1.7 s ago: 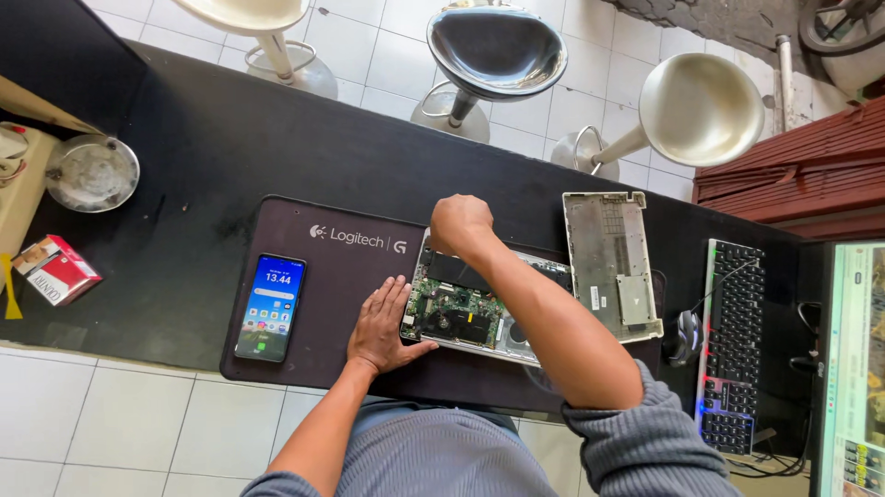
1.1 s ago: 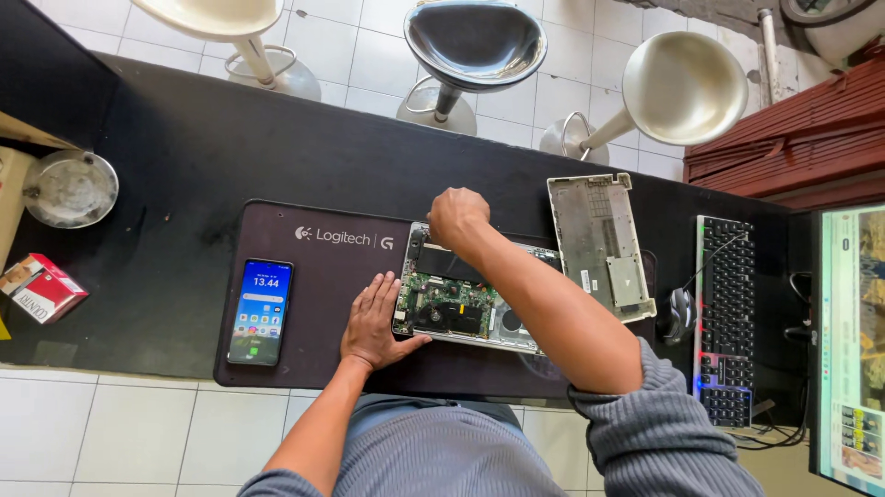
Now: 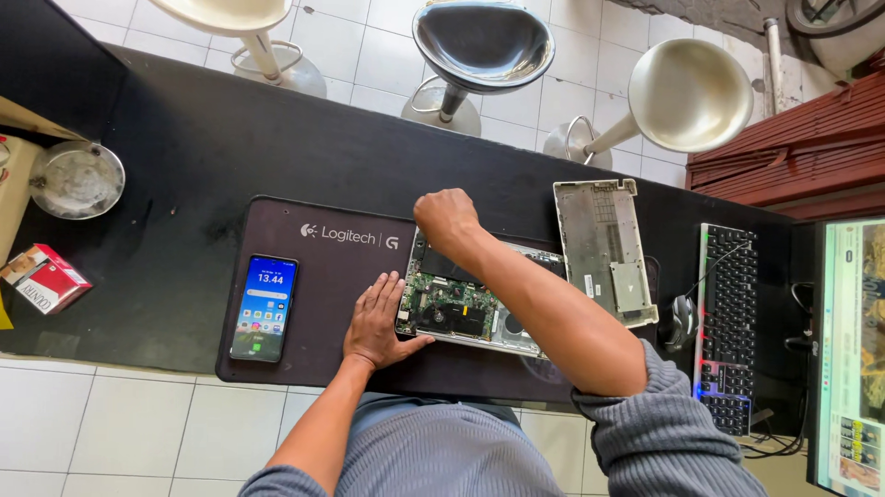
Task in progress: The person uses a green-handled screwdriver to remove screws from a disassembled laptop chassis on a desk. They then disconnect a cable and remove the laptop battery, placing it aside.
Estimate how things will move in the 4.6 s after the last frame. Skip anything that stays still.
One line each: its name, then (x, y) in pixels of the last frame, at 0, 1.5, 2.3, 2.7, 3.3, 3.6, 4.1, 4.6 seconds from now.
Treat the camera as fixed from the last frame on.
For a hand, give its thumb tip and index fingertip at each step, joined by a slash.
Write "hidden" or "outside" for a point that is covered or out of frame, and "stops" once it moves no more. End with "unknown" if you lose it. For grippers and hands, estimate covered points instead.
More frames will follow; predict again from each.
left hand: (431, 339)/(403, 282) (431, 339)/(402, 282) (431, 339)/(403, 282) (431, 339)/(402, 282) (433, 340)/(404, 283) (432, 341)/(404, 282) (433, 340)/(404, 284) (435, 249)/(431, 234)
right hand: (437, 225)/(437, 221) (424, 238)/(440, 225) (438, 233)/(450, 227) (440, 238)/(449, 233) (442, 224)/(443, 214) (445, 233)/(448, 228) (455, 240)/(463, 239) (490, 285)/(496, 287)

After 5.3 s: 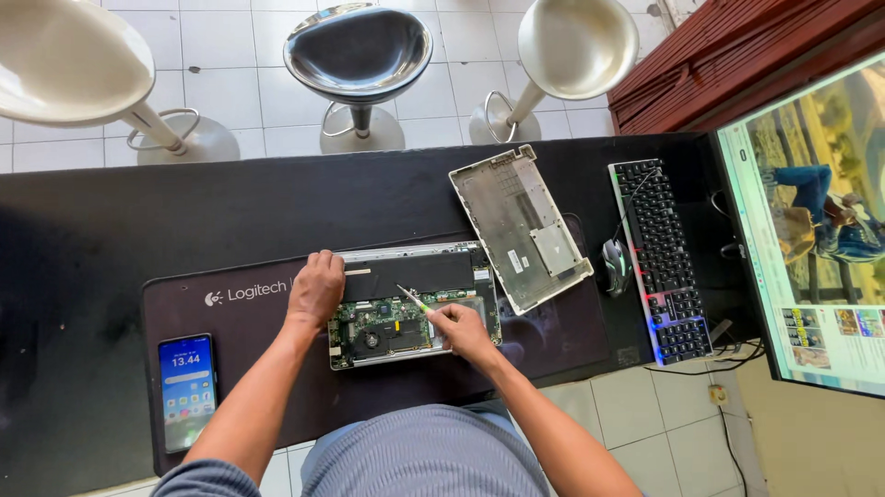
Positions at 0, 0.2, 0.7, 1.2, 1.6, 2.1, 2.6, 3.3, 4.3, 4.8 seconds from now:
green-handled screwdriver: (427, 311) (426, 310) (417, 317) (477, 268) (473, 268) (470, 264) hidden hidden hidden hidden
left hand: (338, 271)/(336, 267) (347, 271)/(347, 272) (390, 286)/(392, 286) (350, 295)/(341, 278) (348, 328)/(323, 299) stops
right hand: (429, 310)/(432, 319) (424, 299)/(422, 315) (417, 300)/(410, 320) (473, 277)/(474, 274) (475, 275)/(476, 273) (471, 272)/(473, 273) (444, 233)/(462, 229) (453, 247)/(444, 241) (451, 238)/(454, 222) (446, 254)/(459, 239)

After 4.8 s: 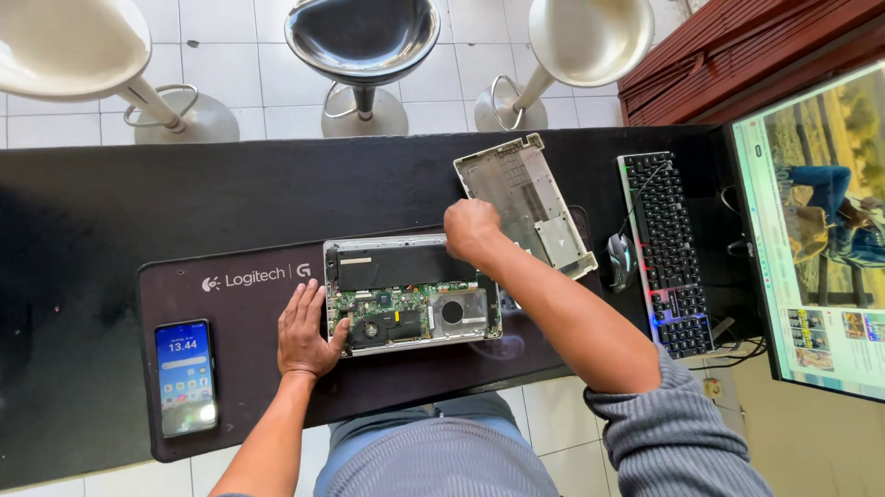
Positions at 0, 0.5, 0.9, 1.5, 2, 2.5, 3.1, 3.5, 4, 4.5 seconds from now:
green-handled screwdriver: hidden hidden hidden hidden hidden (472, 237) (467, 254) (471, 255) (374, 291) (357, 293)
left hand: (349, 320)/(324, 288) (348, 319)/(323, 287) (348, 321)/(323, 289) (344, 319)/(321, 286) (345, 318)/(323, 286) (347, 317)/(323, 289) (388, 285)/(373, 262) (329, 332)/(309, 302) (335, 327)/(311, 302) (336, 328)/(313, 302)
right hand: (449, 245)/(462, 229) (458, 236)/(464, 229) (462, 233)/(466, 225) (467, 232)/(459, 239) (461, 231)/(455, 217) (480, 239)/(485, 232) (465, 261)/(470, 253) (479, 259)/(473, 260) (380, 292)/(380, 289) (362, 297)/(367, 292)

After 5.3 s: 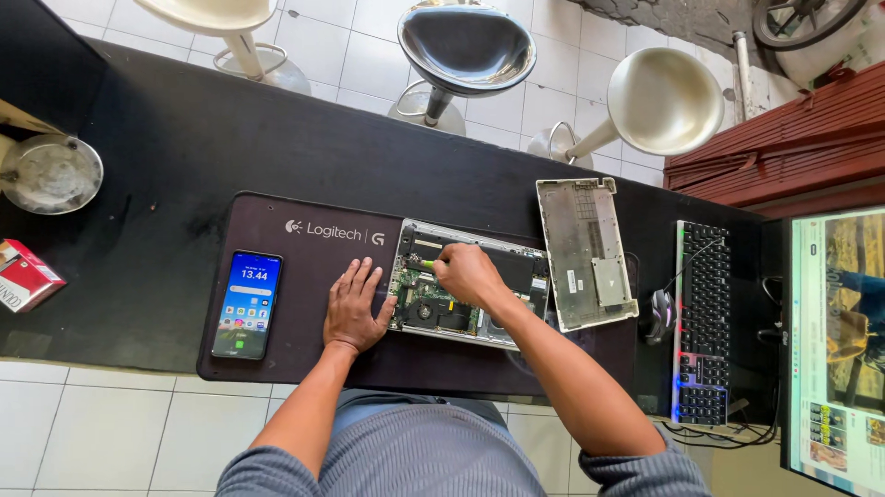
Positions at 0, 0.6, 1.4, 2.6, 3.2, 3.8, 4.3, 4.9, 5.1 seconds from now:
right hand: (437, 264)/(438, 268) (408, 247)/(416, 249) (402, 249)/(402, 257) (397, 253)/(391, 264) (395, 259)/(392, 255) (398, 257)/(407, 255) (401, 263)/(404, 264) (399, 253)/(401, 247) (402, 261)/(409, 263)

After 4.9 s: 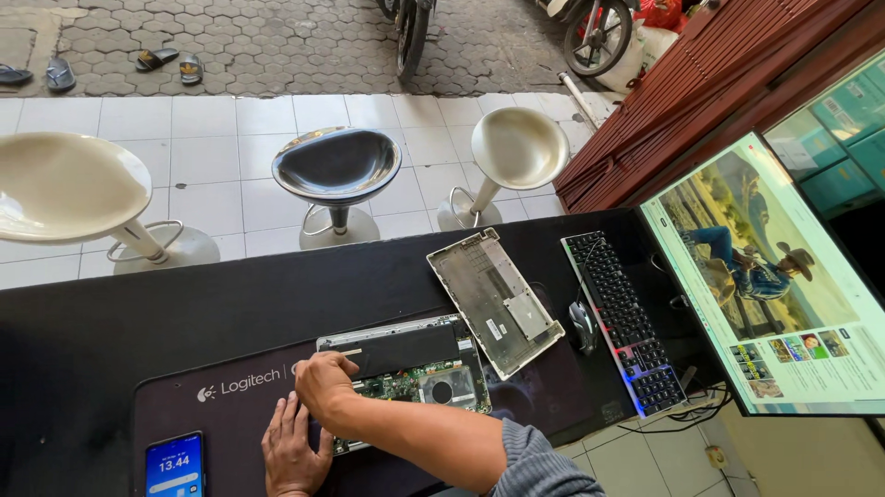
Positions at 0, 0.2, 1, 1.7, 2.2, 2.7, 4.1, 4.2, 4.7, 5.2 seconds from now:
green-handled screwdriver: hidden hidden hidden (370, 371) (407, 391) (431, 412) (443, 401) (440, 397) (442, 409) (467, 410)
left hand: (328, 427)/(306, 399) (328, 424)/(308, 397) (328, 427)/(305, 400) (331, 421)/(308, 398) (332, 384)/(322, 375) (331, 377)/(323, 379) (408, 372)/(410, 377) (416, 372)/(418, 377) (427, 387)/(431, 386) (422, 400)/(421, 371)
right hand: (322, 373)/(322, 366) (327, 379)/(336, 378) (311, 375)/(317, 364) (373, 381)/(379, 367) (403, 398)/(413, 397) (430, 419)/(444, 423) (444, 405)/(447, 418) (444, 406)/(449, 415) (440, 411)/(444, 418) (461, 411)/(464, 414)

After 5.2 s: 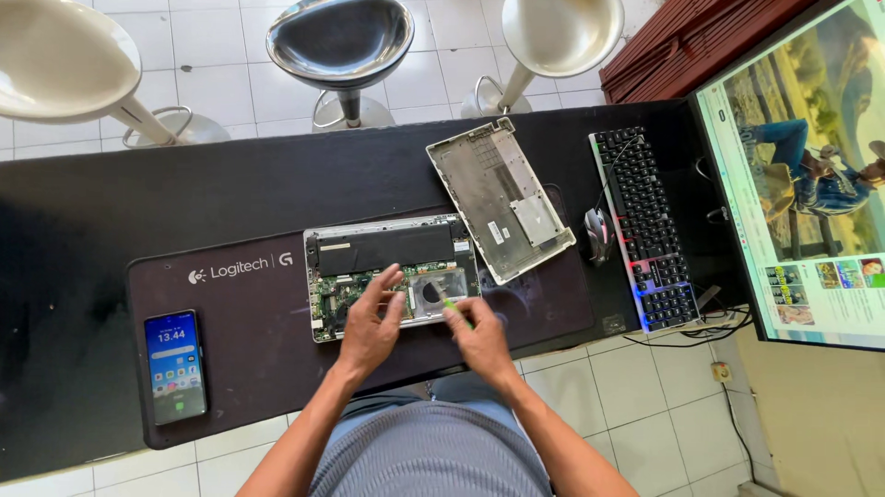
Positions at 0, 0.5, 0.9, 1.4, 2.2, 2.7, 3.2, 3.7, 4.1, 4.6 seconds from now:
green-handled screwdriver: (455, 309) (509, 309) (510, 311) (521, 319) stops
left hand: (400, 296)/(402, 267) (346, 307)/(332, 289) (346, 319)/(311, 286) (376, 278)/(364, 235) (373, 278)/(361, 236) (370, 279)/(365, 234) (368, 241)/(368, 242) (324, 231)/(341, 226) (327, 255)/(335, 234) (330, 276)/(328, 253)
right hand: (447, 310)/(450, 313) (503, 308)/(511, 309) (505, 313)/(514, 314) (452, 267)/(458, 255) (442, 248)/(455, 224) (443, 269)/(450, 227) (445, 244)/(450, 236) (451, 233)/(451, 230) (453, 238)/(454, 237) (456, 244)/(454, 241)

